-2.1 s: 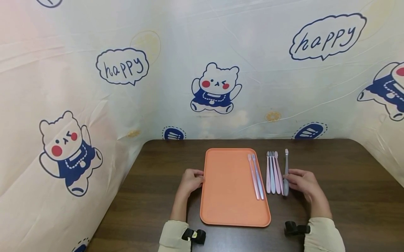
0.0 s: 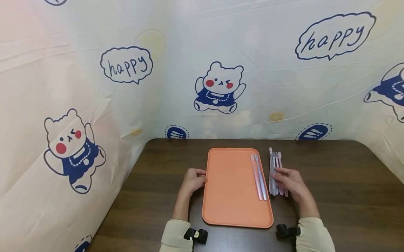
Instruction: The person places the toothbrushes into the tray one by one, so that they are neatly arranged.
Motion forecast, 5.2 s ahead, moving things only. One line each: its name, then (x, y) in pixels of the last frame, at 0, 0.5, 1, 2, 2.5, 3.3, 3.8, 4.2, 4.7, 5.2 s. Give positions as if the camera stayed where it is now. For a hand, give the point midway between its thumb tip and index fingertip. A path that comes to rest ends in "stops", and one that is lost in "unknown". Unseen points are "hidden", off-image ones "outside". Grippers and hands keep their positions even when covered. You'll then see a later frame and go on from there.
gray toothbrush: (272, 172) (268, 171) (267, 171) (264, 171) (261, 171) (256, 173) (255, 172) (253, 173) (255, 175) (254, 176)
right hand: (268, 172) (264, 172) (263, 172) (259, 172) (256, 172) (251, 173) (250, 173) (248, 174) (250, 174) (254, 171)

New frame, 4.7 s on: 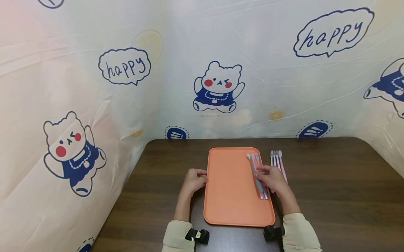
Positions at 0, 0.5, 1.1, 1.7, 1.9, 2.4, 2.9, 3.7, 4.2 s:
right hand: (251, 173) (255, 170) (255, 166) (256, 166) (259, 166) (268, 163) (275, 163) (280, 170) (279, 172)

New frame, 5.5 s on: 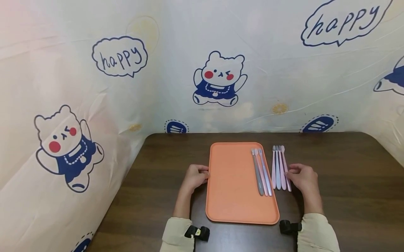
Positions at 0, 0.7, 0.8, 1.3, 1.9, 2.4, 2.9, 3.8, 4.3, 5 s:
pink toothbrush: (286, 168) (287, 170) (287, 170) (288, 172) (288, 172) (289, 169) (288, 167) (280, 164) (276, 164) (275, 163)
right hand: (284, 171) (283, 173) (283, 173) (283, 175) (283, 175) (284, 172) (283, 170) (275, 167) (272, 167) (271, 166)

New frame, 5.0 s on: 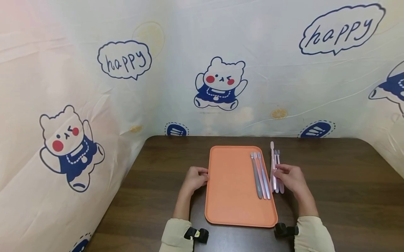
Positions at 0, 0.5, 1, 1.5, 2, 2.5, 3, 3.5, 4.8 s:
pink toothbrush: (273, 166) (273, 166) (272, 166) (269, 166) (265, 167) (262, 167) (261, 167) (260, 168) (255, 170)
right hand: (269, 170) (268, 169) (267, 169) (265, 169) (261, 170) (258, 171) (257, 171) (256, 172) (251, 173)

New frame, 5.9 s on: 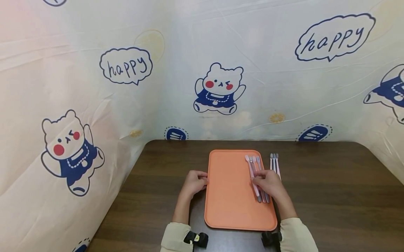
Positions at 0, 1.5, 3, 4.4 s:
right hand: (248, 178) (270, 173) (277, 179) (276, 179)

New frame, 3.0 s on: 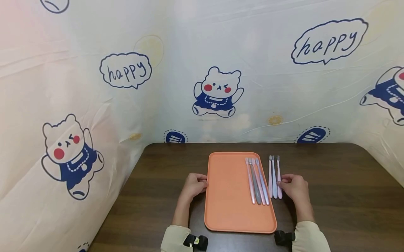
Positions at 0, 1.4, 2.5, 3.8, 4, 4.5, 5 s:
pale lilac toothbrush with gray bristles: (279, 177) (280, 177) (277, 177) (273, 176) (273, 175) (269, 175) (266, 174)
right hand: (276, 181) (275, 181) (273, 181) (270, 180) (269, 180) (266, 178) (262, 179)

